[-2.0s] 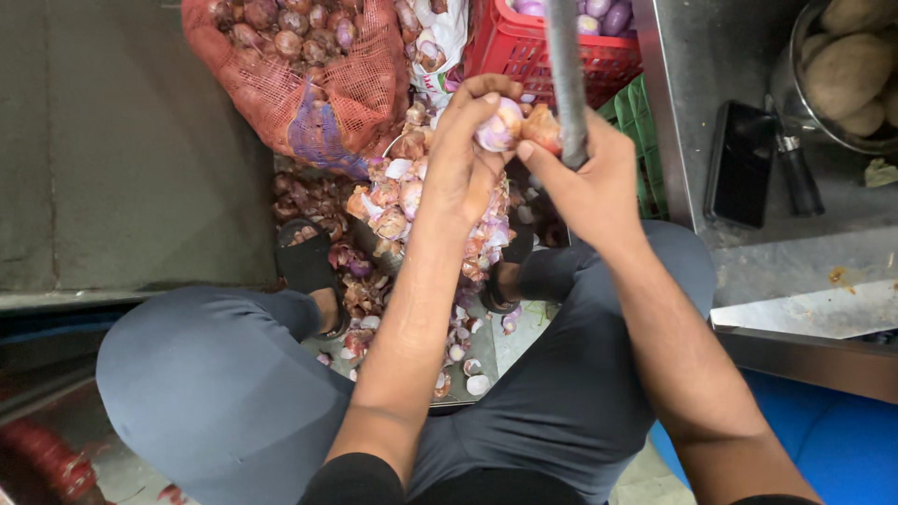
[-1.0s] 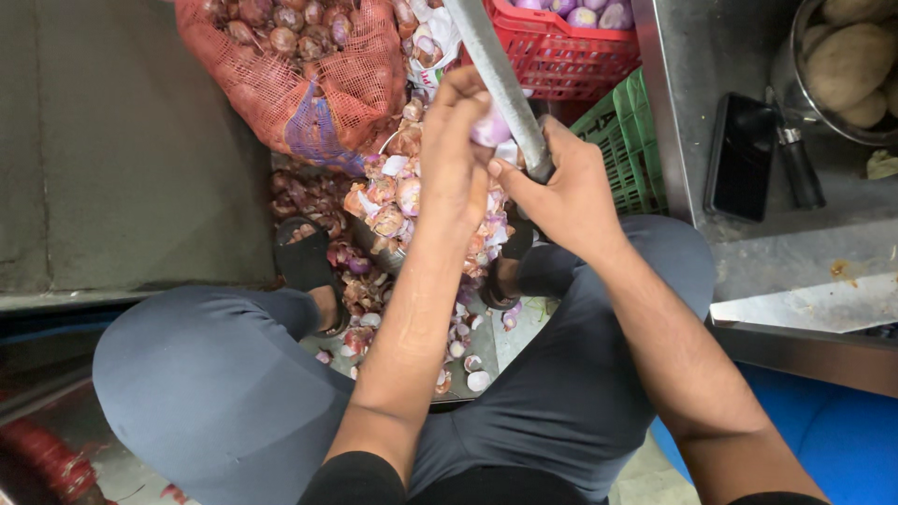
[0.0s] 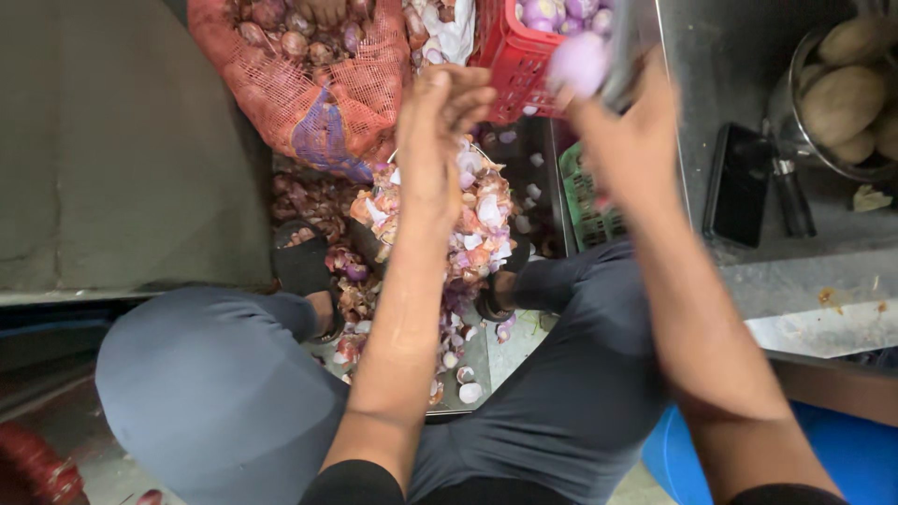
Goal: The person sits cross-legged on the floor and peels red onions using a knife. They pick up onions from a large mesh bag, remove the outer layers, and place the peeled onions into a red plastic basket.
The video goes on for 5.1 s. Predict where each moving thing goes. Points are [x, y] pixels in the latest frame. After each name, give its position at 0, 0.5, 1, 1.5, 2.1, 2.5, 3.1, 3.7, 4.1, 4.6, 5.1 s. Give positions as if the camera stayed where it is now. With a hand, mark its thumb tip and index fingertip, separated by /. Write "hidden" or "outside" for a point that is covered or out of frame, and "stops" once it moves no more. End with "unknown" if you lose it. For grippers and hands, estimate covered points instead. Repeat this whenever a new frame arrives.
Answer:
long steel knife: [626, 49] [619, 20] [479, 75] [474, 91] [466, 101] [465, 100] [453, 88] [442, 50] [445, 48] [462, 50] [476, 57]
red onion: hidden hidden hidden hidden hidden hidden [264, 48] [424, 83] [428, 104] [445, 117] [473, 123]
left hand: [439, 80]/[465, 77] [337, 78]/[355, 79] [355, 67]/[359, 71] [366, 91]/[350, 87] [270, 68]/[258, 73] [259, 84]/[237, 74] [246, 33]/[242, 38] [394, 40]/[415, 42] [401, 58]/[420, 63] [411, 72]/[435, 82] [451, 72]/[492, 98]
right hand: [576, 97]/[612, 64] [583, 59]/[605, 40] [509, 155]/[528, 120] [506, 156]/[518, 120] [500, 163]/[515, 133] [499, 159]/[516, 128] [495, 156]/[508, 142] [492, 120]/[491, 159] [491, 142]/[482, 183] [499, 143]/[491, 184] [484, 153]/[499, 192]

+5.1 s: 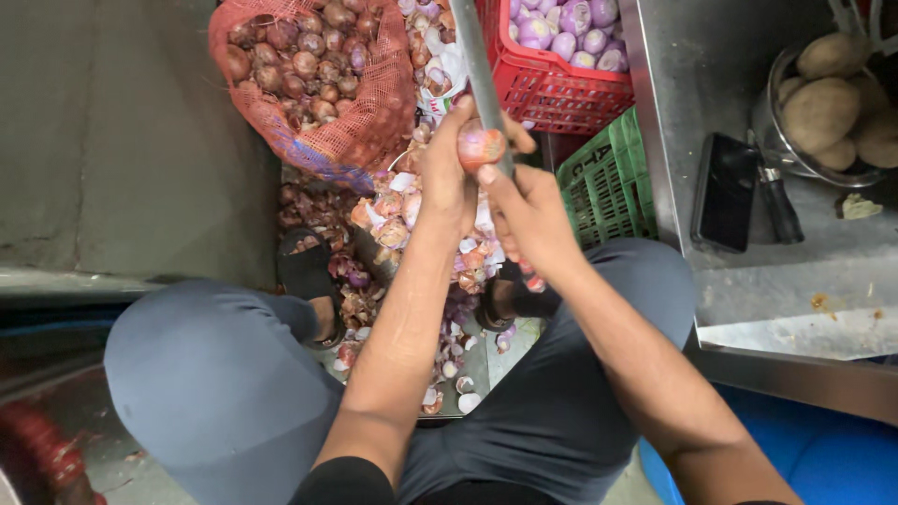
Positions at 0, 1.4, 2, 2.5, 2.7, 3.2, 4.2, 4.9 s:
long steel knife: [484, 91] [427, 162] [504, 107] [481, 108] [494, 97] [499, 91] [523, 93] [565, 93]
red onion: [480, 147] [466, 118] [477, 144] [463, 148] [492, 154] [517, 165] [506, 160] [491, 137]
left hand: [462, 104]/[498, 126] [440, 91]/[465, 107] [457, 103]/[484, 112] [443, 105]/[465, 109] [464, 111]/[495, 121] [489, 124]/[540, 141] [481, 105]/[505, 133] [472, 105]/[506, 116]
right hand: [489, 174]/[502, 209] [486, 214]/[492, 225] [522, 161]/[509, 198] [507, 172]/[501, 210] [517, 166]/[506, 202] [516, 177]/[519, 218] [507, 183]/[525, 154] [576, 142]/[537, 156]

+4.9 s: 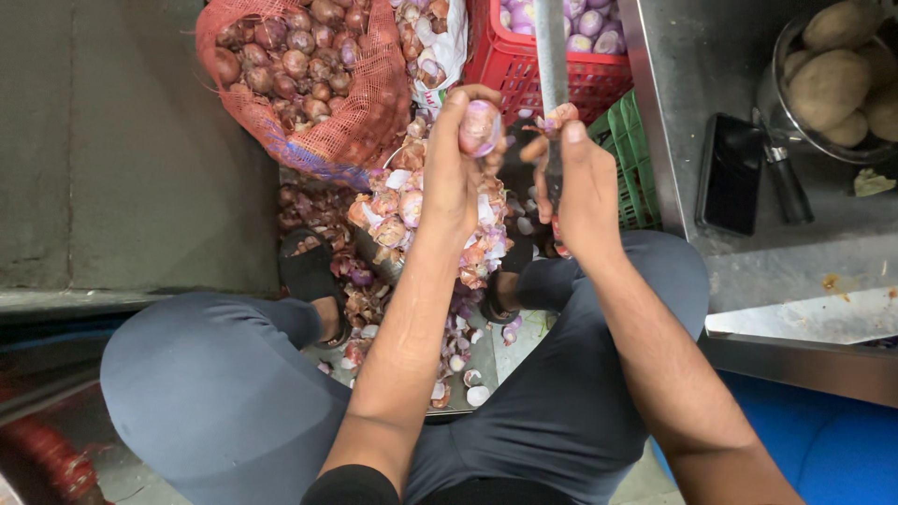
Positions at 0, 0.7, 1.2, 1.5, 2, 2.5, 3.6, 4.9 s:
long steel knife: [553, 77] [525, 80] [523, 86] [528, 92] [475, 108] [418, 172] [488, 99] [472, 111]
red onion: [478, 128] [508, 152] [507, 157] [512, 160] [510, 147] [467, 126] [506, 150] [502, 144]
left hand: [457, 95]/[493, 104] [486, 118]/[518, 138] [488, 120]/[521, 143] [496, 122]/[524, 143] [489, 119]/[514, 137] [445, 87]/[460, 108] [502, 114]/[513, 116] [482, 111]/[502, 121]
right hand: [567, 128]/[527, 145] [524, 154]/[516, 162] [524, 154]/[520, 150] [521, 154]/[518, 162] [497, 183]/[505, 192] [477, 219]/[489, 219] [513, 158]/[512, 170] [500, 175]/[534, 187]

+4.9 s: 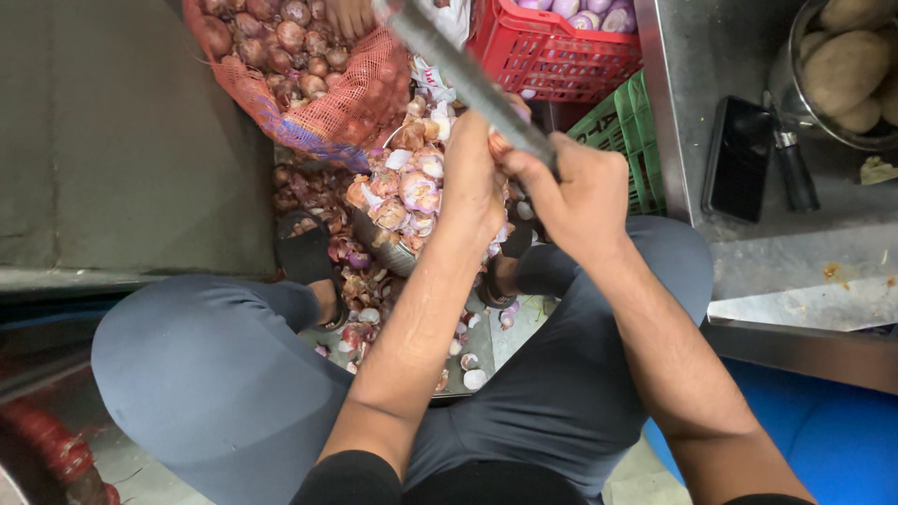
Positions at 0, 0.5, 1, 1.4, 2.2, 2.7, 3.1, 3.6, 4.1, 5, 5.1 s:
long steel knife: [477, 91] [422, 147] [524, 79] [457, 114] [416, 161] [501, 92] [506, 92] [534, 69] [510, 92] [492, 118] [492, 119]
red onion: [508, 126] [479, 107] [519, 133] [519, 121] [457, 104] [440, 93] [455, 96] hidden hidden hidden hidden
left hand: [487, 91]/[508, 102] [458, 67]/[484, 92] [513, 87]/[537, 94] [499, 81]/[505, 104] [443, 62]/[462, 93] [418, 72]/[429, 79] [443, 86]/[444, 63] [506, 14]/outside [343, 79]/[332, 75] [248, 51]/[233, 47] [245, 51]/[231, 48]
right hand: [506, 160]/[540, 172] [489, 197]/[509, 208] [520, 141]/[532, 143] [501, 174]/[539, 186] [480, 206]/[502, 209] [502, 167]/[526, 175] [513, 167]/[531, 174] [539, 158]/[551, 166] [524, 171]/[534, 173] [504, 180]/[519, 181] [505, 182]/[519, 182]

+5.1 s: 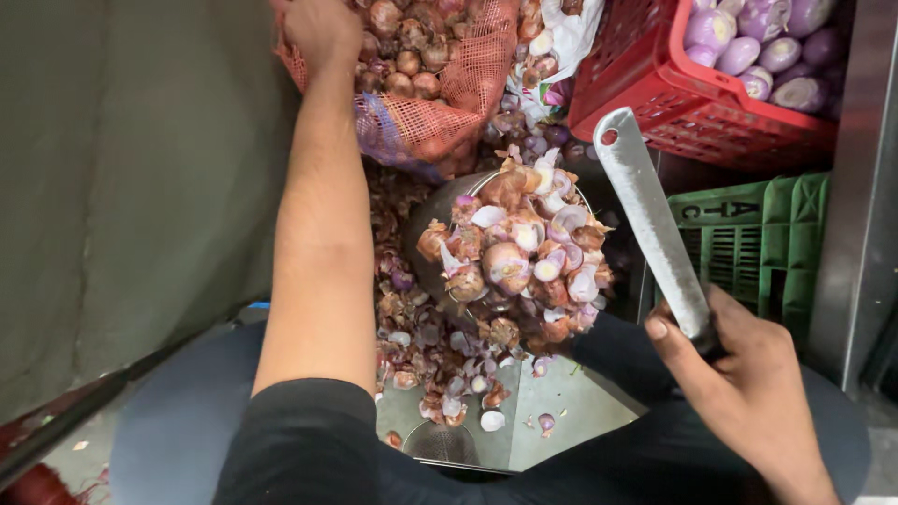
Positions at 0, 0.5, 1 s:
long steel knife: [657, 233] [647, 260] [661, 230]
left hand: [334, 10]/[319, 2] outside outside
right hand: [655, 324]/[667, 322] [654, 339]/[664, 325] [666, 349]/[673, 328]

